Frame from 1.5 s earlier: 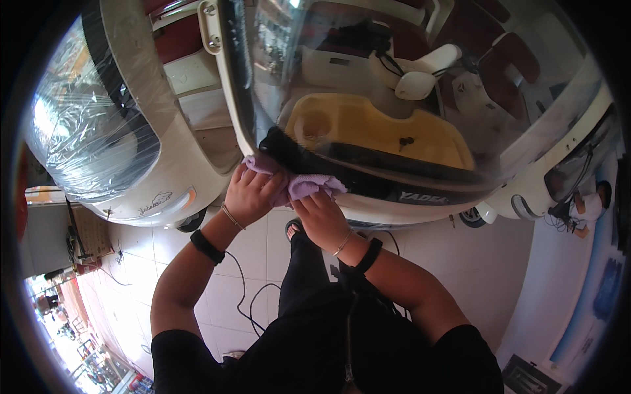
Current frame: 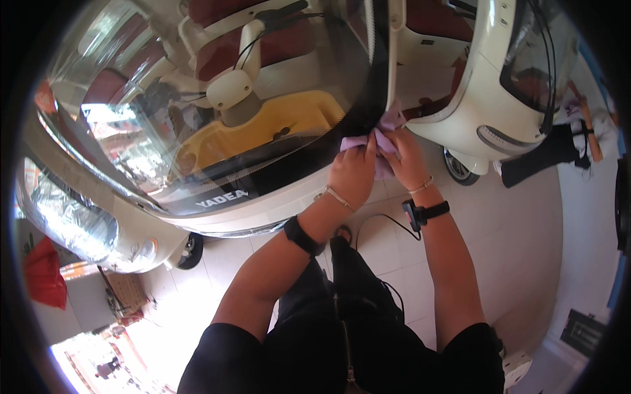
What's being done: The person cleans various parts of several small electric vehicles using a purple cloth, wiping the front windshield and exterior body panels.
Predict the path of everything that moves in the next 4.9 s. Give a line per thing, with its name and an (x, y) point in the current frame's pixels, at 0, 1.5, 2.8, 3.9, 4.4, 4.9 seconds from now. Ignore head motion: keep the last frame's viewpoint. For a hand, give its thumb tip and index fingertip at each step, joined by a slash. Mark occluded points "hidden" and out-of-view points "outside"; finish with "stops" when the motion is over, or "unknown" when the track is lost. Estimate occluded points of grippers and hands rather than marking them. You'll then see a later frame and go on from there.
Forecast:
purple cloth: (377, 141) (144, 183) (82, 125) (117, 289) (103, 291) (96, 276)
left hand: (368, 168)/(370, 135) (155, 196)/(127, 186) (95, 145)/(75, 135) (123, 301)/(114, 294) (109, 300)/(102, 293) (100, 285)/(94, 279)
right hand: (384, 149)/(383, 135) (158, 202)/(133, 185) (101, 140)/(81, 128) (125, 289)/(118, 288) (107, 291)/(102, 290) (100, 277)/(97, 276)

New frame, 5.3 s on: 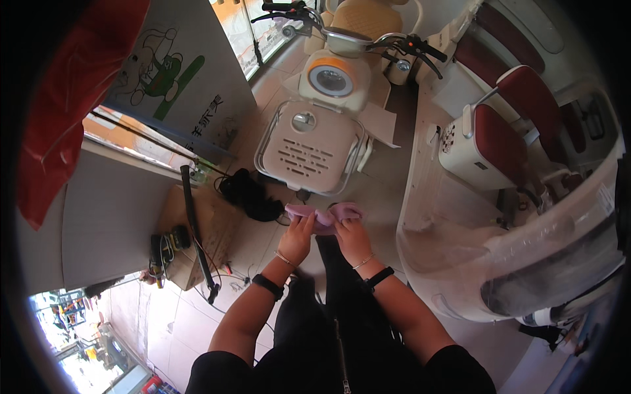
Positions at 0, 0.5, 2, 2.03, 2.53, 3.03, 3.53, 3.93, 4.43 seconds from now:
purple cloth: (324, 216) (333, 154) (292, 118) (290, 120) (295, 168) (298, 143) (286, 175) (290, 173) (336, 186)
left hand: (308, 232)/(313, 213) (323, 166)/(329, 149) (284, 130)/(289, 117) (282, 132)/(287, 119) (287, 184)/(286, 163) (286, 159)/(290, 138) (273, 192)/(275, 171) (282, 193)/(283, 169) (339, 205)/(335, 183)
right hand: (338, 233)/(335, 222) (342, 165)/(340, 162) (299, 127)/(296, 122) (296, 128)/(294, 122) (301, 182)/(298, 176) (304, 159)/(303, 153) (288, 195)/(287, 184) (296, 187)/(294, 179) (349, 198)/(347, 192)

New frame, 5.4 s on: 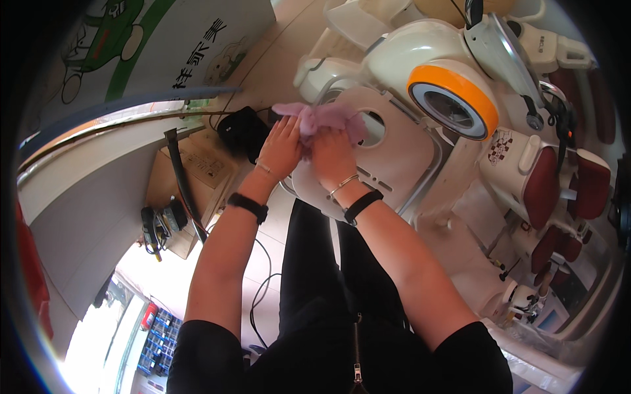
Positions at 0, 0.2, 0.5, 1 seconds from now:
purple cloth: (317, 119) (343, 88) (346, 91) (322, 185)
left hand: (299, 143)/(299, 116) (322, 103)/(331, 78) (321, 105)/(333, 80) (301, 204)/(313, 187)
right hand: (312, 150)/(313, 134) (334, 110)/(339, 95) (336, 111)/(338, 101) (327, 214)/(327, 204)

